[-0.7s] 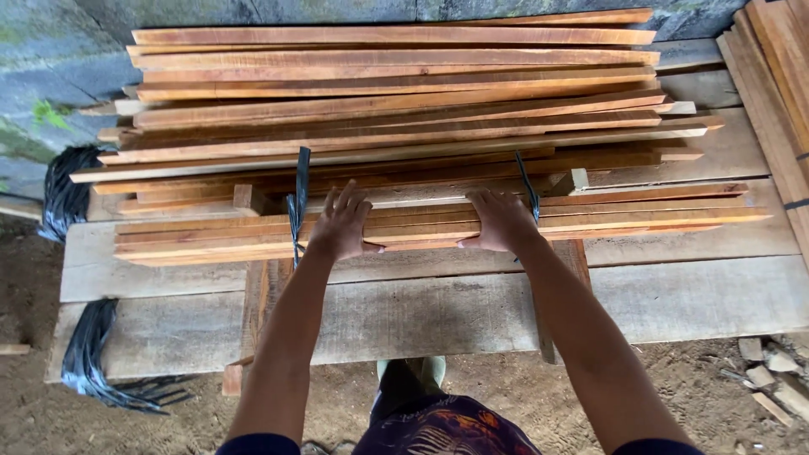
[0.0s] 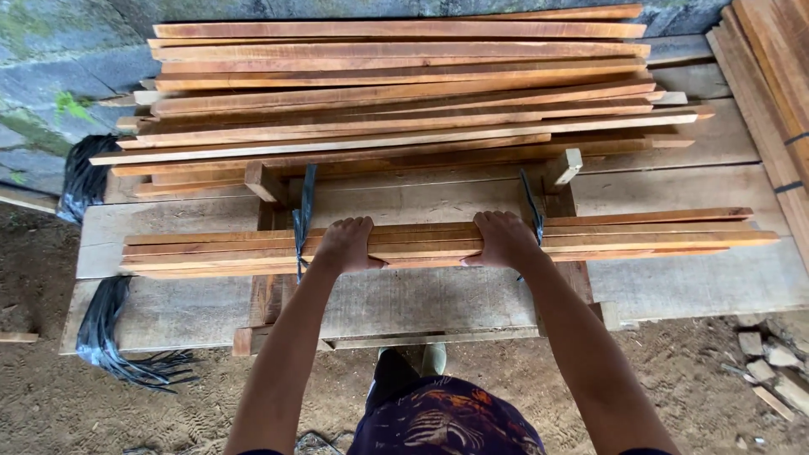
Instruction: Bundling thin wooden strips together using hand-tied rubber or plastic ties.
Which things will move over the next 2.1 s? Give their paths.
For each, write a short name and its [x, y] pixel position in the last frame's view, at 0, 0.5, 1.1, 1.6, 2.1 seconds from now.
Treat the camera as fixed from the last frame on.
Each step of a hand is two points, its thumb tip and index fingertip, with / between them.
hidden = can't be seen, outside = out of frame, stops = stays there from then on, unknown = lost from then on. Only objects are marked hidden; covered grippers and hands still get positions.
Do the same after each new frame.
tied bundle of wooden strips: [436, 244] [430, 241] [420, 222] [422, 220] [440, 217]
left hand: [380, 267]/[366, 232] [387, 247]/[374, 212] [369, 212]/[362, 202] [368, 213]/[364, 198] [382, 231]/[383, 233]
right hand: [466, 262]/[481, 227] [460, 248]/[471, 214] [456, 215]/[470, 196] [459, 209]/[470, 191] [450, 211]/[474, 195]

